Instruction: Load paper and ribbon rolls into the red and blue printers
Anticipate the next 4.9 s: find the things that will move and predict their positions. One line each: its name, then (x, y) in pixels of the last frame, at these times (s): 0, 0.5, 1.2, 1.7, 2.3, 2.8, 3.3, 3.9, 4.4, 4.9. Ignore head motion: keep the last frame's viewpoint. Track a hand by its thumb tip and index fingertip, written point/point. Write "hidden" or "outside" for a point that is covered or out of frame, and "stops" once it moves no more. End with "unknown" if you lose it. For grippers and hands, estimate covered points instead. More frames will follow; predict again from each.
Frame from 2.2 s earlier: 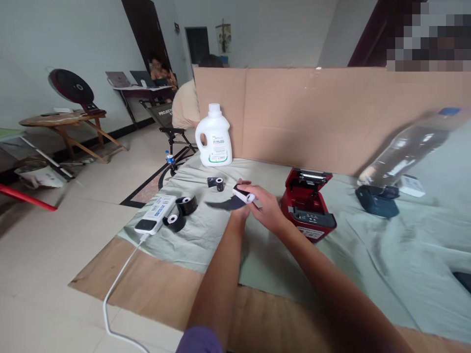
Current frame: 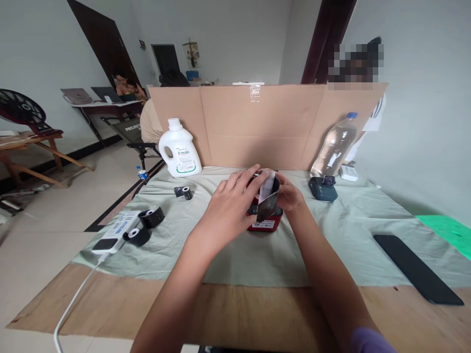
white paper roll with long black strip: (267, 192) (255, 199) (250, 189) (251, 184) (253, 190) (266, 198) (270, 195) (276, 229) (271, 252) (276, 245)
left hand: (251, 206)/(270, 176) (248, 201)/(270, 169) (247, 199)/(246, 166) (253, 202)/(240, 167) (246, 204)/(245, 175) (258, 211)/(264, 189) (268, 210)/(268, 181) (269, 235)/(288, 219) (271, 265)/(277, 231) (278, 254)/(275, 230)
right hand: (274, 187)/(260, 172) (262, 193)/(250, 181) (268, 201)/(258, 193) (284, 185)/(284, 189) (318, 178)/(308, 179) (308, 179)/(301, 181) (313, 165)/(303, 173) (300, 211)/(298, 216) (276, 269)/(268, 243) (281, 258)/(278, 235)

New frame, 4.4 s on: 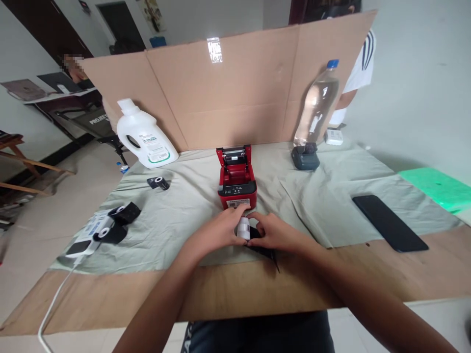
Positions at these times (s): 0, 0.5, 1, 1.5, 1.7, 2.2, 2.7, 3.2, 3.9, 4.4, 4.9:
white paper roll with long black strip: (245, 230) (247, 224) (252, 221) (251, 218) (252, 215) (250, 216) (250, 215) (251, 215) (243, 217) (238, 182) (237, 179)
left hand: (245, 243)/(251, 209) (248, 232)/(248, 208) (249, 222)/(248, 207) (251, 222)/(251, 208) (246, 220)/(252, 207) (249, 218)/(252, 205) (249, 218)/(249, 208) (250, 217)/(250, 204) (248, 221)/(250, 209) (240, 208)/(250, 206) (249, 219)/(256, 212)
right hand: (249, 246)/(243, 221) (252, 235)/(251, 213) (259, 223)/(250, 214) (253, 222)/(249, 214) (253, 221)/(251, 212) (252, 219)/(248, 210) (252, 217)/(249, 208) (259, 213)/(249, 205) (250, 222)/(242, 208) (243, 177)/(235, 171) (242, 177)/(237, 174)

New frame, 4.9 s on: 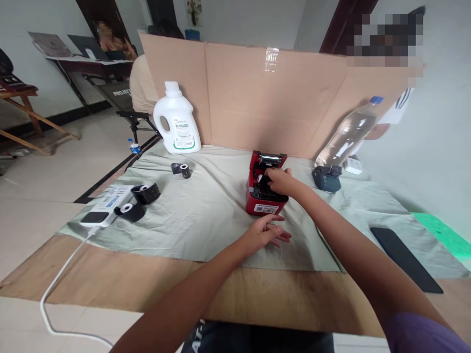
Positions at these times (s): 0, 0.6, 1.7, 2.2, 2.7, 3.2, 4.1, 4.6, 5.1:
small black ribbon roll with white core: (184, 171) (184, 171) (184, 171) (184, 171) (184, 171) (184, 169) (185, 187) stops
left hand: (287, 227)/(285, 220) (268, 211)/(272, 206) (256, 176)/(257, 164) (256, 184)/(255, 168) (227, 167)/(227, 165) (191, 172)/(189, 163) (189, 187)/(184, 181) stops
right hand: (270, 183)/(264, 179) (269, 184)/(263, 186) (283, 186)/(282, 176) (282, 189)/(278, 175) (286, 188)/(279, 179) (287, 187)/(281, 179) unknown

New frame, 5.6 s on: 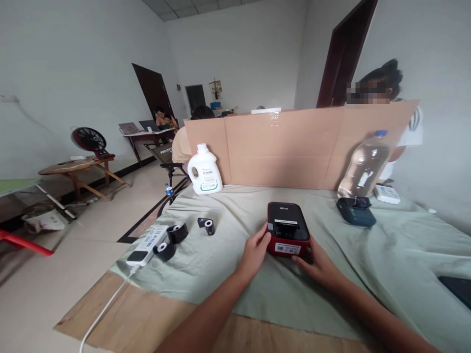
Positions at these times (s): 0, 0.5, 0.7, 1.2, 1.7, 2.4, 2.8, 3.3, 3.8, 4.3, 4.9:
red printer with black lid: (287, 230) (223, 192) (210, 197) stops
small dark blue printer: (356, 212) (356, 212) (356, 212) (356, 212) (358, 212) (307, 217) (281, 220) (281, 226) stops
left hand: (271, 234)/(271, 222) (211, 193)/(213, 188) (198, 197)/(200, 192) (199, 196)/(199, 187) (310, 275)/(308, 254) (329, 308)/(326, 276) (323, 306)/(324, 280) (328, 309)/(325, 279) (287, 250)/(290, 252) (270, 222)/(271, 220) (269, 222)/(268, 223)
right hand: (296, 253)/(299, 225) (226, 203)/(231, 187) (211, 206)/(218, 194) (239, 212)/(243, 201) (354, 218)/(378, 216) (304, 226)/(319, 221) (272, 229)/(291, 223) (277, 231)/(294, 211) (275, 236)/(291, 212) stops

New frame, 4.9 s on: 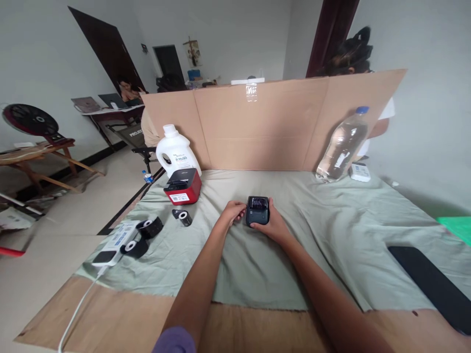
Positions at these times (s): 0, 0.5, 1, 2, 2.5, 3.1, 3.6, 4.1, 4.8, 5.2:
small black ribbon roll with white core: (185, 218) (185, 218) (185, 218) (185, 218) (185, 218) (185, 218) (183, 217) (205, 214) (220, 214) (224, 217)
thin white roll with short black tail: hidden hidden hidden hidden (216, 209) (169, 237) stops
left hand: (247, 207)/(246, 209) (245, 206)/(251, 205) (247, 201)/(250, 196) (254, 205)/(258, 204) (216, 208)/(212, 207) (173, 235)/(171, 236) (180, 222)/(173, 216) (206, 220)/(207, 210) (220, 219)/(220, 211) (222, 228)/(226, 214)
right hand: (251, 224)/(268, 195) (251, 225)/(268, 195) (252, 224)/(261, 199) (284, 201)/(276, 198) (284, 201)/(281, 200) (278, 202)/(277, 200) stops

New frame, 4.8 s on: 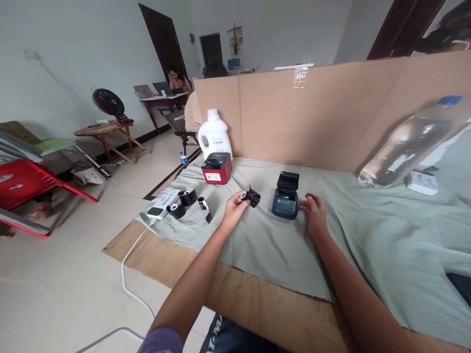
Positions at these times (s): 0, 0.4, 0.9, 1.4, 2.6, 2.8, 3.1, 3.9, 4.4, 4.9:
small black ribbon roll with white core: (249, 197) (253, 200) (249, 200) (243, 198) (257, 207) (259, 210) (263, 213) (272, 211) (277, 202) (277, 200)
left hand: (249, 200)/(250, 194) (250, 208)/(255, 197) (250, 206)/(252, 194) (242, 198)/(245, 189) (257, 213)/(255, 206) (260, 216)/(258, 209) (264, 219)/(263, 209) (267, 221)/(268, 203) (265, 219)/(269, 214) (267, 214)/(267, 206)
right hand: (307, 196)/(307, 195) (308, 196)/(307, 195) (308, 196)/(307, 195) (307, 196)/(306, 195) (276, 215)/(265, 208) (276, 218)/(261, 208) (274, 216)/(263, 208) (271, 211)/(270, 215) (282, 199)/(282, 205) (283, 196)/(278, 200)

